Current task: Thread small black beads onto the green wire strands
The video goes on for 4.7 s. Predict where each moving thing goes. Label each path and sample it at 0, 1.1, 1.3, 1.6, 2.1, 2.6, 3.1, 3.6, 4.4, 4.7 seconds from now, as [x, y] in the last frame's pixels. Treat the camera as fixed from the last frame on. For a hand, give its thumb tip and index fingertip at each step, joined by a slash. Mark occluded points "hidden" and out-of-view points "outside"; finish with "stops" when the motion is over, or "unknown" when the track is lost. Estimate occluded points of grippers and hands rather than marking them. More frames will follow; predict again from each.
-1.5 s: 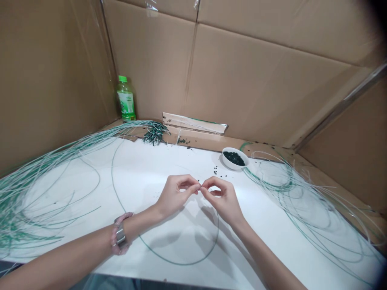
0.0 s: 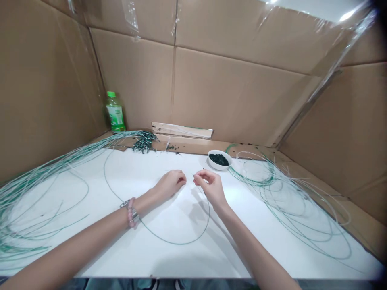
green wire strand: [150, 230] [142, 238] [141, 238] [140, 239] [140, 240] [139, 242] [138, 243] [136, 241] [137, 237] [145, 213]
left hand: [186, 182]/[187, 185] [187, 183]/[186, 186] [187, 184]/[186, 186] [187, 186]/[186, 187] [184, 184]/[185, 186] [185, 184]/[185, 187] [183, 185]/[183, 188] [181, 180]/[181, 184] [184, 175]/[182, 181] [199, 174]/[198, 173]
right hand: [194, 175]/[195, 179] [189, 187]/[190, 189] [189, 187]/[190, 190] [188, 187]/[189, 190] [192, 184]/[189, 188] [192, 185]/[189, 190] [188, 185]/[186, 188] [189, 187]/[188, 189] [191, 180]/[191, 182] [220, 160]/[218, 161]

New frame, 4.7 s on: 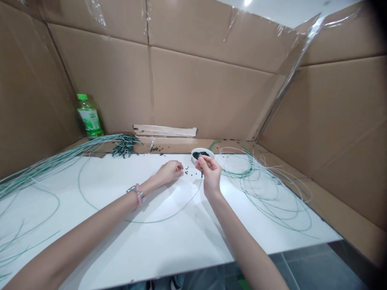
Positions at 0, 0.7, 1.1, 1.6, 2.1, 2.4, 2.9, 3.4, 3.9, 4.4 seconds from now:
green wire strand: [124, 219] [123, 224] [119, 238] [115, 245] [116, 247] [115, 247] [115, 247] [111, 253] stops
small black bead: hidden [174, 174] [163, 183] [163, 183] [164, 183] [164, 184] [164, 185] [163, 183] [164, 185] [165, 186]
left hand: [183, 173]/[183, 172] [177, 170]/[174, 175] [162, 182]/[163, 185] [165, 185]/[167, 185] [164, 186]/[161, 188] [165, 187]/[159, 189] [165, 185]/[165, 186] [163, 183]/[162, 185] [164, 185]/[163, 187] [165, 186]/[164, 188]
right hand: [199, 157]/[198, 158] [184, 166]/[183, 169] [168, 184]/[166, 188] [166, 189]/[168, 191] [166, 189]/[166, 192] [165, 189]/[167, 192] [166, 188]/[167, 192] [171, 184]/[168, 185] [172, 186]/[169, 190] [171, 187]/[166, 191]

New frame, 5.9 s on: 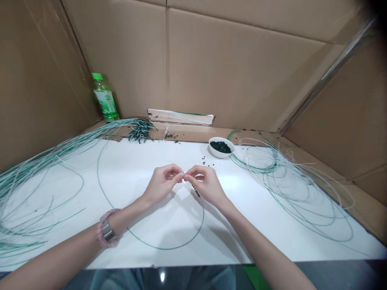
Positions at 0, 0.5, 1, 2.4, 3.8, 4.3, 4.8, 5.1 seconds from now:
green wire strand: [137, 238] [144, 218] [144, 219] [139, 231] [141, 234] [140, 233] [141, 231] [140, 235]
left hand: [186, 176]/[184, 179] [198, 159]/[198, 159] [203, 158]/[202, 160] [188, 175]/[187, 174] [186, 175]/[187, 176] stops
right hand: [187, 176]/[185, 179] [217, 150]/[215, 155] [212, 153]/[209, 157] [190, 175]/[189, 177] [191, 176]/[189, 179] [191, 174]/[187, 179] [190, 175]/[190, 173] [188, 175]/[188, 170]

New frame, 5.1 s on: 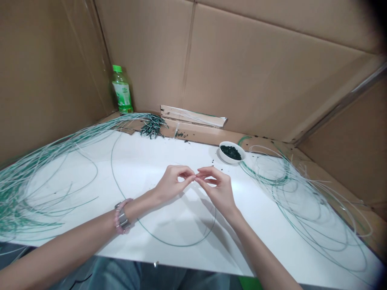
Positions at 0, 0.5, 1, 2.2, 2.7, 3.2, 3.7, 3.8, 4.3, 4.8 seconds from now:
left hand: [194, 176]/[195, 180] [196, 176]/[195, 180] [195, 177]/[193, 180] [214, 163]/[209, 165] [202, 171]/[201, 172] stops
right hand: [198, 179]/[198, 173] [199, 177]/[196, 180] [199, 177]/[196, 180] [206, 172]/[203, 174] [203, 174]/[202, 176] stops

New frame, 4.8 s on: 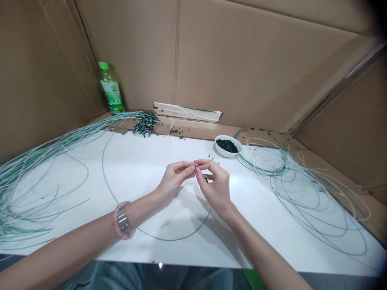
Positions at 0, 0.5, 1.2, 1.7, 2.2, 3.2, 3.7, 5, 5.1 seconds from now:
green wire strand: [144, 232] [144, 231] [144, 229] [144, 229] [144, 226] stops
left hand: [198, 166]/[198, 167] [197, 167]/[195, 165] [196, 169]/[190, 165] [195, 169]/[190, 167] [192, 171]/[193, 171] [190, 173]/[193, 173] [194, 170]/[190, 171] stops

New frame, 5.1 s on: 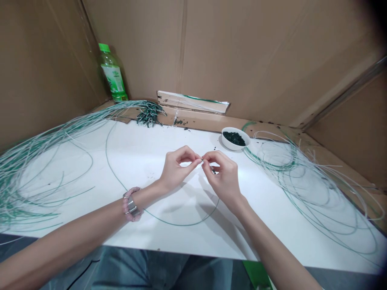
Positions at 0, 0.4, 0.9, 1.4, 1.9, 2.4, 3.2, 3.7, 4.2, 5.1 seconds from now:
left hand: [202, 161]/[194, 163] [203, 161]/[194, 162] [202, 162]/[194, 165] [200, 159]/[190, 160] [201, 159]/[190, 162] [200, 159]/[189, 163] [200, 159]/[187, 164] [202, 161]/[187, 166] stops

